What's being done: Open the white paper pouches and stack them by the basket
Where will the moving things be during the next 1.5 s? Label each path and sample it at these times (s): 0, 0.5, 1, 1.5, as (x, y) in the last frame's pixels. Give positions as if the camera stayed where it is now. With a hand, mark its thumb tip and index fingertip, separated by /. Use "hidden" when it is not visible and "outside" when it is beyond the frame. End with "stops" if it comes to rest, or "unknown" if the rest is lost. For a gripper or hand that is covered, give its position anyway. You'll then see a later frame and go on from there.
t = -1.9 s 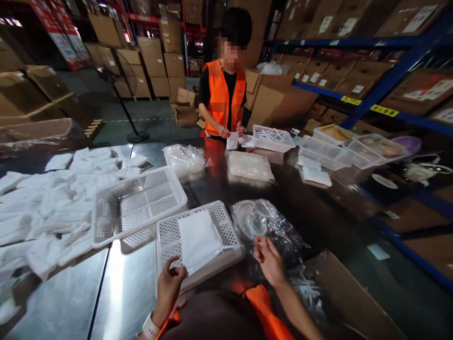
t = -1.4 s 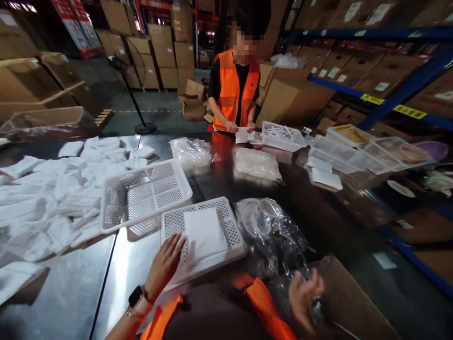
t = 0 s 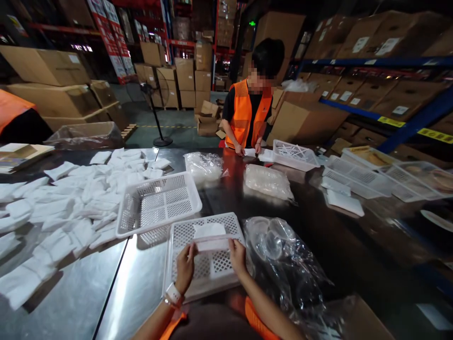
left hand: (194, 245)/(197, 253) (190, 240)/(191, 247) (192, 239)/(193, 241) (199, 246)/(209, 232)
right hand: (229, 239)/(227, 248) (227, 234)/(225, 242) (223, 234)/(221, 224) (220, 243)/(211, 232)

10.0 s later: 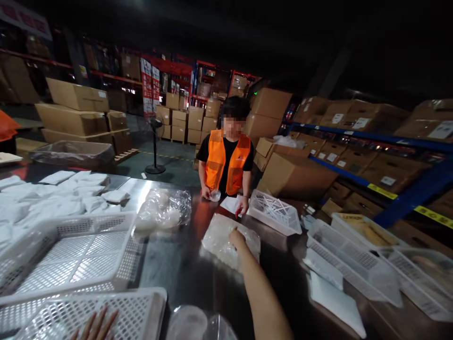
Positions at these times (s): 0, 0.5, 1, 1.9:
right hand: (220, 229)/(221, 232) (205, 254)/(209, 257) unknown

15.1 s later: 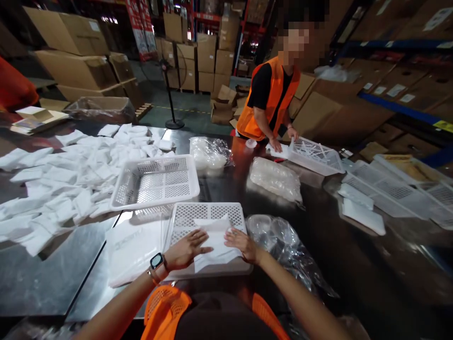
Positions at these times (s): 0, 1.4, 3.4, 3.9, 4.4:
white paper pouch: (135, 248) (135, 248) hidden (186, 233) (192, 234)
left hand: (199, 256)/(213, 250) (201, 229)/(195, 232) unknown
right hand: (232, 250)/(223, 247) (232, 229)/(232, 232) unknown

